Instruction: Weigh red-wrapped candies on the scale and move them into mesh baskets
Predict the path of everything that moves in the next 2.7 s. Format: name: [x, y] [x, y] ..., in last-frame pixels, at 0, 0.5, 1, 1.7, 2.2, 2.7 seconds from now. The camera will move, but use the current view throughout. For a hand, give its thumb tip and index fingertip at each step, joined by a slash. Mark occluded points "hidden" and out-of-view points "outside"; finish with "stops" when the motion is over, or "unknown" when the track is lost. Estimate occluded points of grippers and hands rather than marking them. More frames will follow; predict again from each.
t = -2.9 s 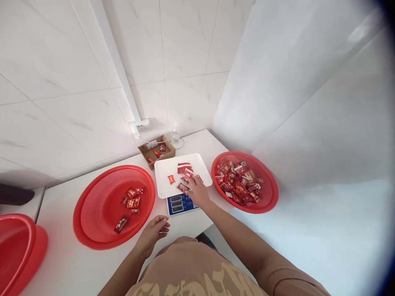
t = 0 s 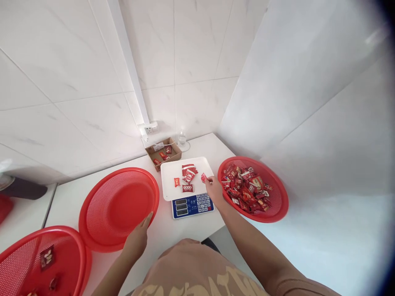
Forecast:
red mesh basket: [119, 209] [128, 209] stops
small orange-red candy: [177, 182] [177, 182] [162, 188] [141, 198] [129, 195] [129, 195]
dark red candy with white lettering: [188, 188] [185, 188] [153, 196] [126, 223] stops
small square red candy: [206, 178] [123, 215] stops
red and white candy: [188, 177] [188, 177] [188, 177] [190, 176] [190, 176] [105, 192]
right hand: [203, 179]/[203, 180] [188, 191]/[183, 186] [169, 190]/[167, 180] [172, 185]/[170, 176] [191, 183]/[185, 179] [180, 180]/[176, 174]

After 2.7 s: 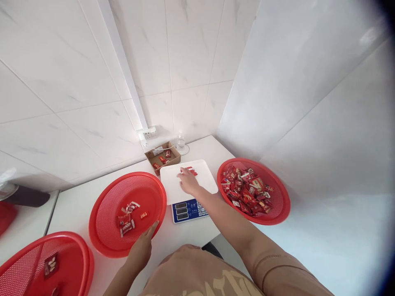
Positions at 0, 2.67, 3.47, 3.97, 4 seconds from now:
red mesh basket: [128, 214] [109, 199] stops
red packet with white stripe: [190, 171] [120, 213] stops
red candy with white label: hidden hidden [200, 186] [181, 185] [181, 185]
left hand: [146, 242]/[156, 222] [162, 213]/[162, 205] [157, 225]/[160, 215] [159, 229]/[161, 218] [159, 229]/[162, 218]

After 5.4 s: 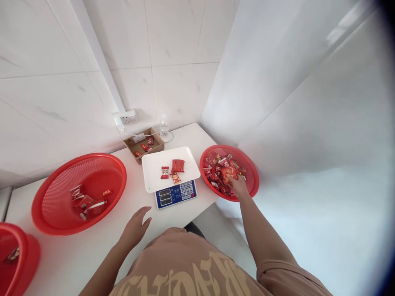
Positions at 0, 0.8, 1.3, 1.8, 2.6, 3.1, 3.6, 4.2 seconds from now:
dark red candy: hidden hidden hidden hidden hidden [169, 207] [157, 213] [170, 213]
red packet with cream picture: hidden hidden hidden hidden hidden [172, 216] [161, 221] [160, 220]
left hand: [148, 217]/[151, 208] [149, 219]/[152, 210] [149, 219]/[152, 211] [148, 219]/[151, 211] [151, 220]/[154, 211] [175, 208]/[173, 198] [162, 216]/[161, 210] [169, 221]/[165, 212]

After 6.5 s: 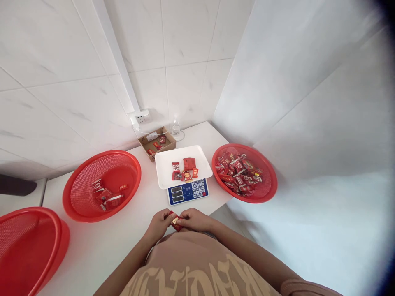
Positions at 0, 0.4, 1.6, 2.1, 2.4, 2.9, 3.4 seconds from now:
red packet with cream picture: [175, 221] [176, 220] [177, 215] [183, 168] stops
right hand: [177, 222]/[180, 228] [176, 223]/[179, 228] [178, 214]/[180, 218] [192, 176]/[191, 179] [199, 172]/[202, 169] [197, 169]/[197, 171] [191, 173]/[195, 174]

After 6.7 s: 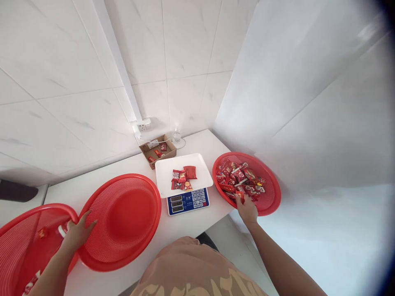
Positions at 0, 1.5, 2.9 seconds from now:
red mesh basket: [120, 222] [118, 210] [118, 210]
dark red candy: [177, 186] [176, 180] [143, 199]
left hand: [95, 215]/[88, 211] [174, 183]/[176, 178] [195, 181]/[197, 172]

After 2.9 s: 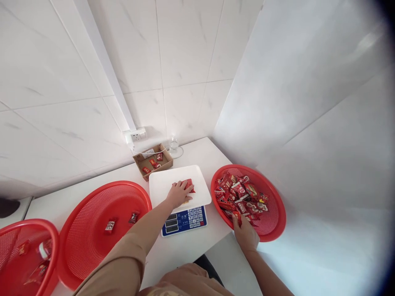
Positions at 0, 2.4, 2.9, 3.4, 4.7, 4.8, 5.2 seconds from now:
plain red square packet: [188, 185] [119, 221] stops
dark red candy with white lettering: hidden hidden hidden [199, 192] [175, 183] stops
small red and white candy: hidden hidden hidden [203, 196] [184, 191] stops
left hand: [192, 198]/[194, 187] [158, 225]/[160, 219] [154, 229]/[156, 222] [154, 233]/[157, 225] [150, 233]/[153, 226] stops
right hand: [234, 215]/[235, 217] [231, 206]/[232, 206] [243, 203]/[243, 202] [196, 198]/[196, 193] [223, 212]/[233, 201] unknown

